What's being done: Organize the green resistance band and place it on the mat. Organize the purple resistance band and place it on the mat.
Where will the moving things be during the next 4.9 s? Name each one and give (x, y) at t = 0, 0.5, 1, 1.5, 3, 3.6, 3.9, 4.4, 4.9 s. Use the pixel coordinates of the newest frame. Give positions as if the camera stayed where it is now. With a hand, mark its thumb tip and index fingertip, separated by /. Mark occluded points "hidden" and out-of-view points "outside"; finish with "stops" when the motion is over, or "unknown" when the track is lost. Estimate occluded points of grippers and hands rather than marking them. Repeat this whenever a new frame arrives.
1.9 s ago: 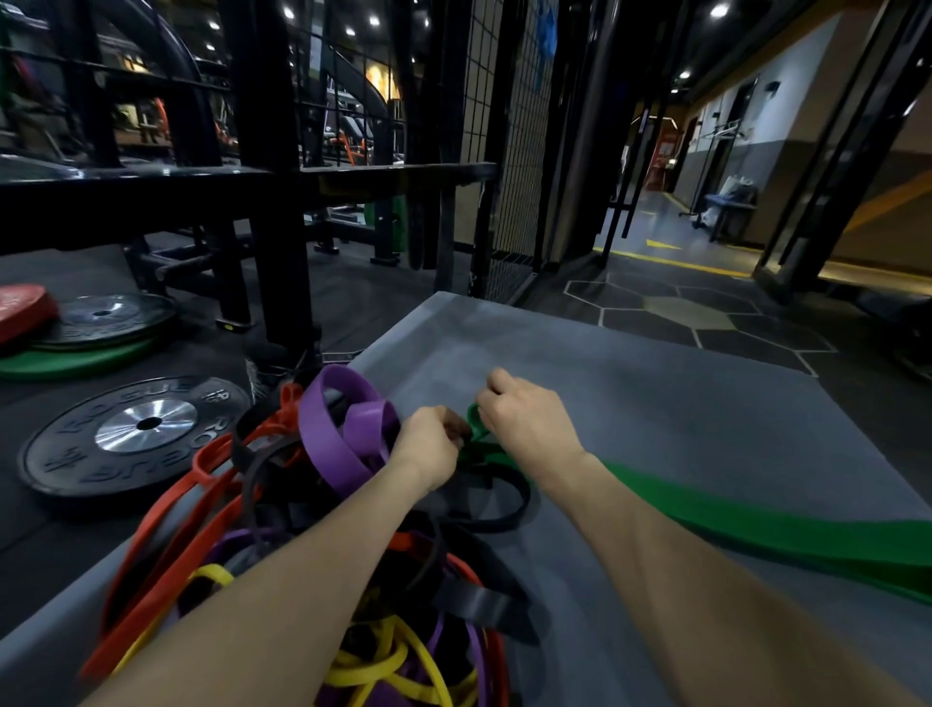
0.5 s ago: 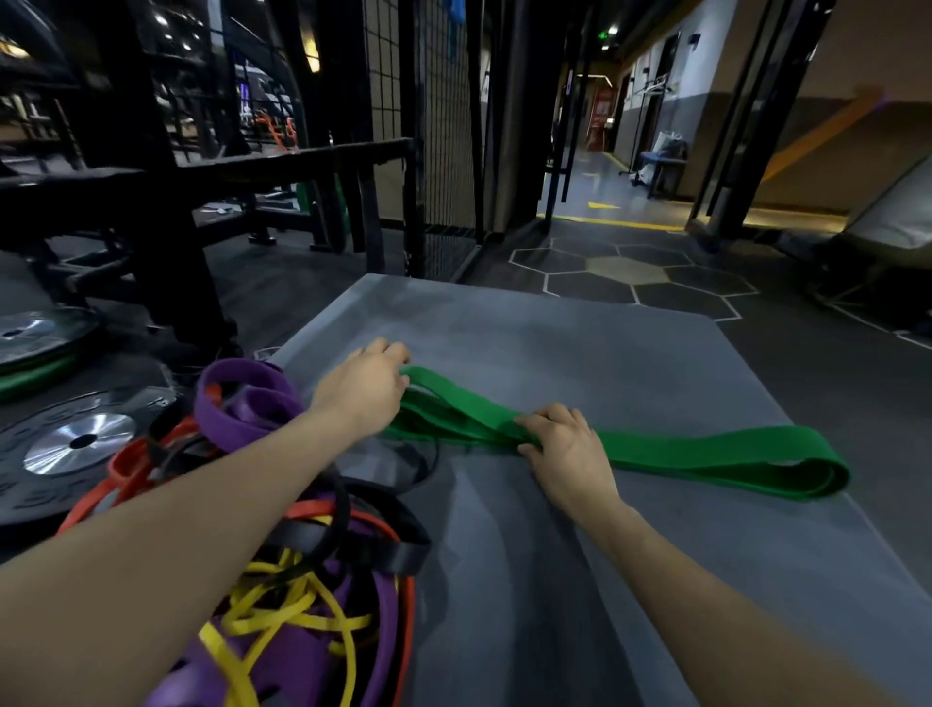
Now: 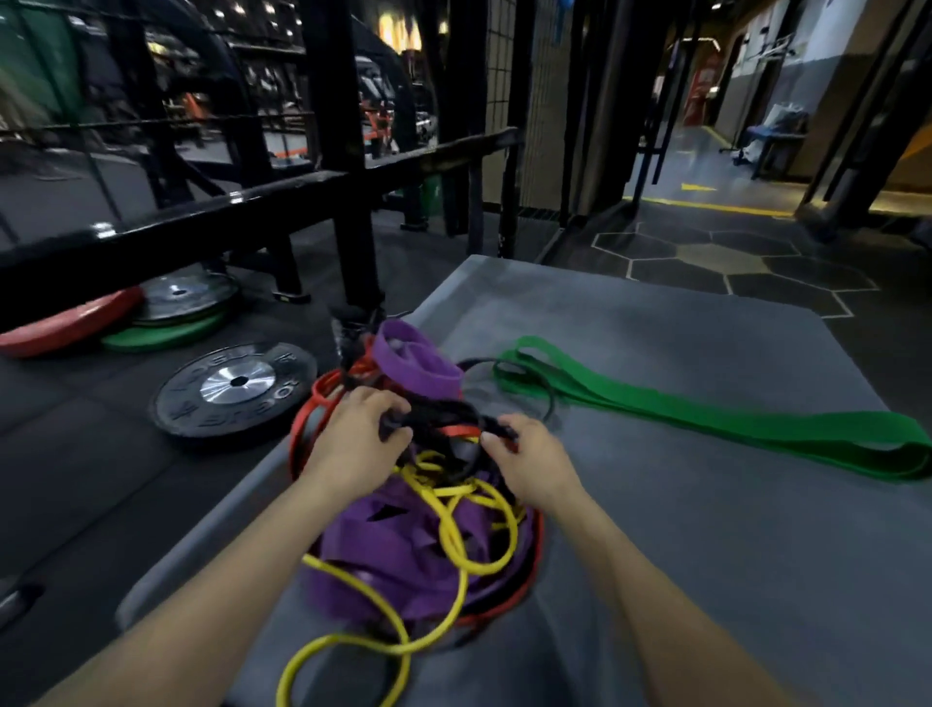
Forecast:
purple resistance band: (393, 532) (393, 532) (393, 532) (400, 509) (516, 396) (585, 376) (600, 399) (534, 465) (527, 433)
black resistance band: (444, 423) (406, 432) (405, 397) (414, 401) (471, 478) (564, 531) (531, 517) (512, 431) (413, 426)
red resistance band: (320, 408) (320, 408) (320, 408) (320, 408) (320, 408) (468, 535) (460, 554) (428, 633) hidden
thin yellow resistance band: (444, 539) (444, 539) (444, 539) (444, 539) (444, 539) (370, 571) (359, 597) outside hidden
left hand: (404, 432)/(406, 412) (364, 457)/(360, 438) (370, 397)/(359, 380) (370, 353)/(356, 336) (617, 242)/(599, 253) (580, 497)/(566, 481) (526, 523)/(513, 457) (535, 423)/(530, 389) (582, 513)/(505, 448)
right hand: (483, 430)/(496, 416) (435, 457)/(437, 459) (425, 386)/(428, 370) (418, 300)/(427, 313) (726, 321)/(735, 298) (613, 327)/(631, 346) (635, 357)/(657, 386) (550, 401)/(544, 424) (542, 400)/(547, 398)

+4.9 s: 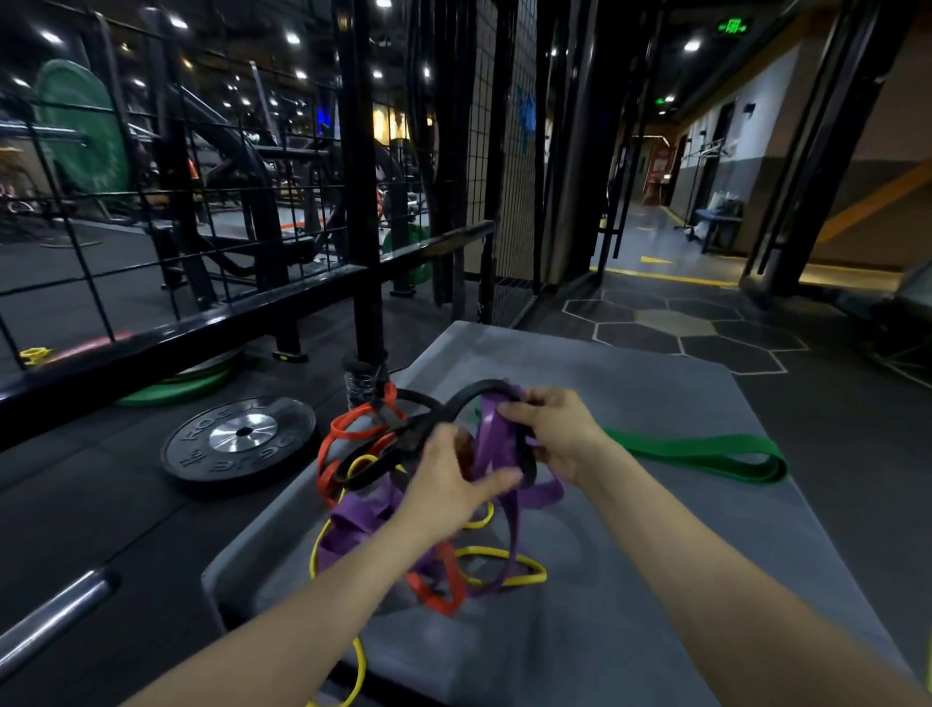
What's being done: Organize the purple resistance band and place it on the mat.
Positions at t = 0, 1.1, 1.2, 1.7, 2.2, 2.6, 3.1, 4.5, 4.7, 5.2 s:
purple resistance band: (495, 452) (436, 335) (441, 331) (437, 296) (420, 136) (491, 87) (669, 270) (541, 537) (528, 544) (561, 531)
black resistance band: (422, 426) (395, 482) stops
left hand: (519, 476)/(475, 443) (469, 222)/(465, 204) (465, 224)/(450, 195) (470, 402)/(447, 350) (359, 226)/(353, 227) (410, 228)/(398, 233) (558, 366)/(561, 375) (629, 625)/(631, 581) (611, 637)/(615, 575) (616, 586)/(613, 569)
right hand: (496, 413)/(498, 409) (423, 281)/(445, 246) (438, 266)/(453, 244) (475, 144)/(490, 136) (519, 151)/(536, 161) (592, 118)/(601, 155) (736, 338)/(771, 351) (652, 623)/(659, 606) (644, 606)/(639, 592) (636, 561)/(633, 555)

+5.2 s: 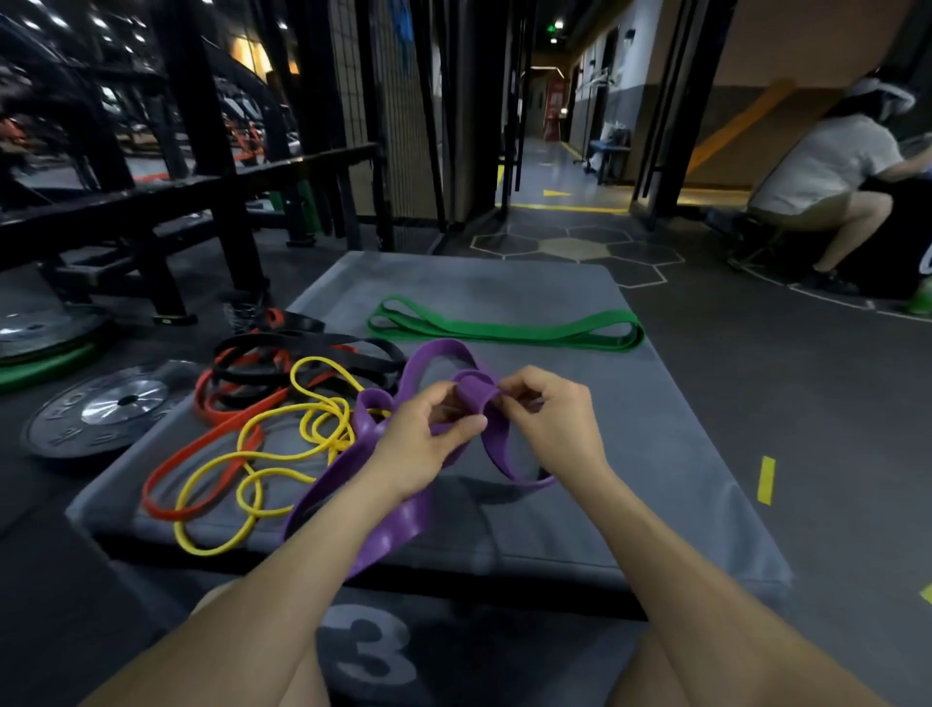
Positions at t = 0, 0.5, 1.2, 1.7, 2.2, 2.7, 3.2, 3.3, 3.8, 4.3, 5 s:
purple resistance band: (430, 382) (455, 377) (475, 168) (531, 157) (507, 241) (523, 212) (543, 301) (544, 316) (513, 371) (441, 269) (603, 114)
left hand: (483, 422)/(478, 407) (480, 197)/(471, 124) outside outside outside outside outside/(127, 2) (111, 34)/(121, 32) (369, 152)/(331, 84) outside outside
right hand: (499, 398)/(495, 394) (488, 161)/(476, 149) (484, 9)/outside outside (466, 141)/(453, 145) (504, 89)/(473, 180) (451, 183)/(459, 168) (461, 188)/(454, 133) (443, 116)/(414, 86) (441, 288)/(426, 267) outside

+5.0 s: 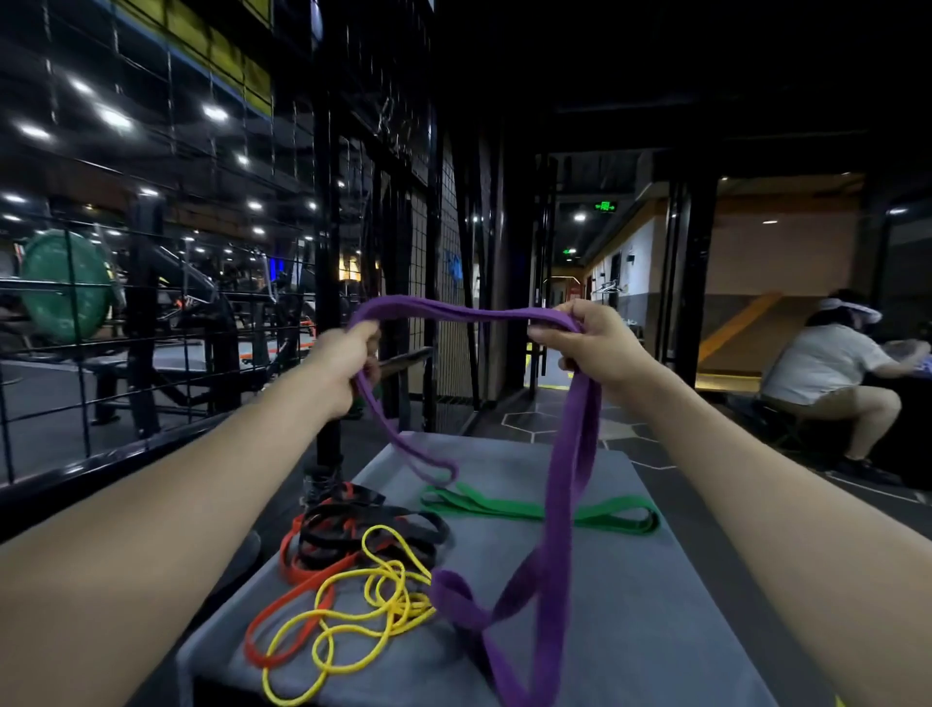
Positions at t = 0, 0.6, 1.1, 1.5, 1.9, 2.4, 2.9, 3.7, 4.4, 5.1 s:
purple resistance band: (580, 401) (548, 468) (457, 359) (479, 292) (545, 415) (546, 431) (663, 402) (489, 616) (535, 633) (529, 631)
left hand: (376, 327)/(380, 336) (500, 419)/(501, 421) (415, 376)/(421, 384) (459, 382)/(457, 364) (491, 336)/(478, 352) (500, 295)/(500, 321) (566, 245)/(573, 271) (443, 497)/(438, 500) (504, 538)/(490, 531) (508, 570)/(489, 557)
right hand: (527, 334)/(541, 333) (509, 431)/(508, 396) (503, 377)/(493, 375) (496, 288)/(486, 290) (501, 317)/(491, 316) (524, 418)/(521, 407) (645, 355)/(631, 353) (596, 561)/(595, 547) (635, 613)/(635, 608) (637, 603)/(647, 594)

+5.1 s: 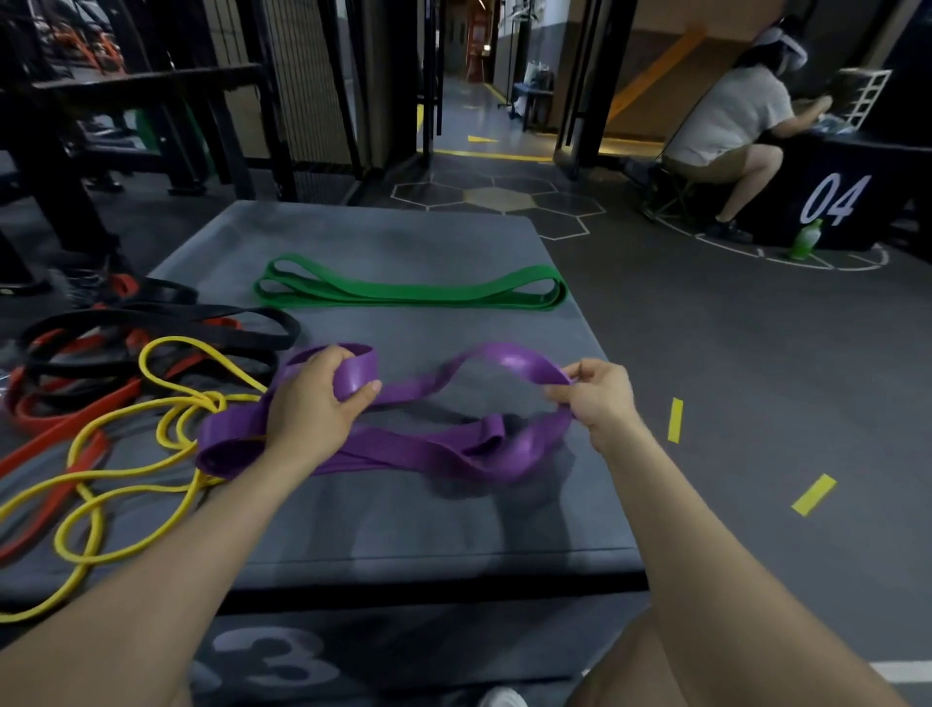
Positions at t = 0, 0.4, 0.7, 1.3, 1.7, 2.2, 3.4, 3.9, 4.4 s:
purple resistance band: (408, 445) (401, 431) (378, 433) (272, 396) (381, 24) (265, 95) (322, 122) (389, 79) (413, 169)
left hand: (375, 378)/(348, 363) (344, 354)/(316, 343) (321, 349)/(296, 342) (175, 101)/(167, 97) outside outside outside (423, 162)/(413, 118) (315, 212)/(341, 196)
right hand: (542, 393)/(556, 384) (565, 367)/(590, 370) (527, 364)/(531, 347) (220, 181)/(233, 150) outside outside outside outside (579, 126)/(576, 104)

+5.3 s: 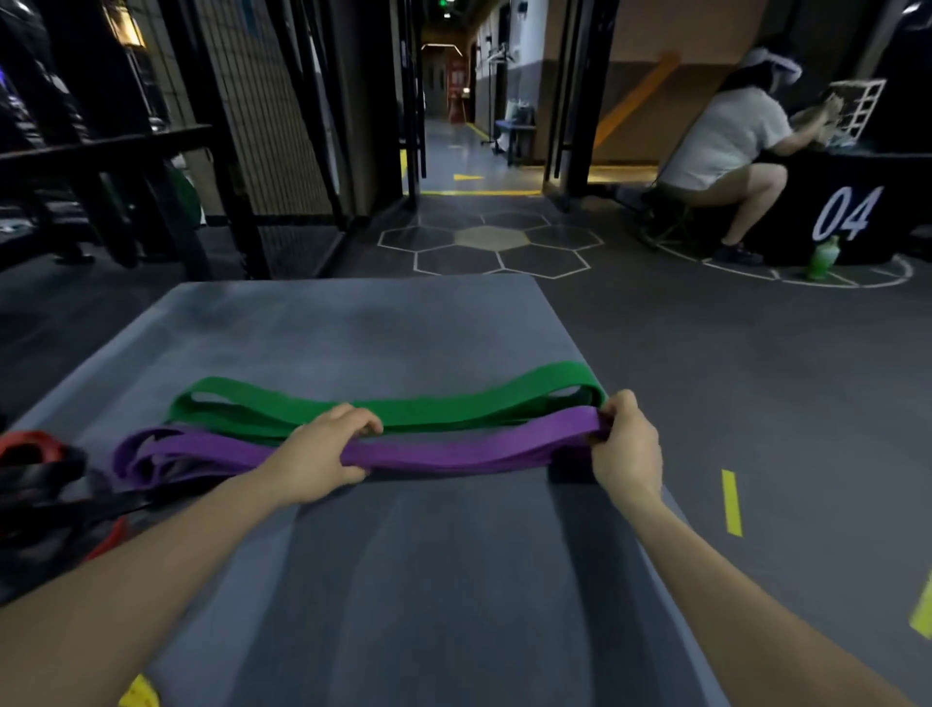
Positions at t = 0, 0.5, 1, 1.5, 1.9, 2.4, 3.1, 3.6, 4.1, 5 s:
purple resistance band: (379, 455) (363, 471) (386, 468) (395, 462) (398, 460) (396, 463) (393, 466) (394, 467) (398, 464) (413, 464)
black resistance band: (58, 510) (58, 510) (58, 510) (58, 510) (58, 510) (58, 510) (58, 510) outside outside (68, 593)
left hand: (369, 475)/(379, 427) (354, 486)/(370, 447) (349, 485)/(366, 439) (252, 464)/(257, 417) (257, 449)/(256, 405) (254, 486)/(245, 441) (228, 497)/(231, 430) (115, 530)/(121, 514) (108, 476)/(112, 465) (160, 494)/(169, 461)
right hand: (610, 439)/(605, 421) (571, 448)/(557, 407) (412, 477)/(409, 451) (417, 476)/(415, 449) (417, 477)/(414, 448) (409, 479)/(412, 447) (250, 497)/(243, 459) (256, 477)/(257, 454) (237, 484)/(245, 464) (235, 467)/(241, 457)

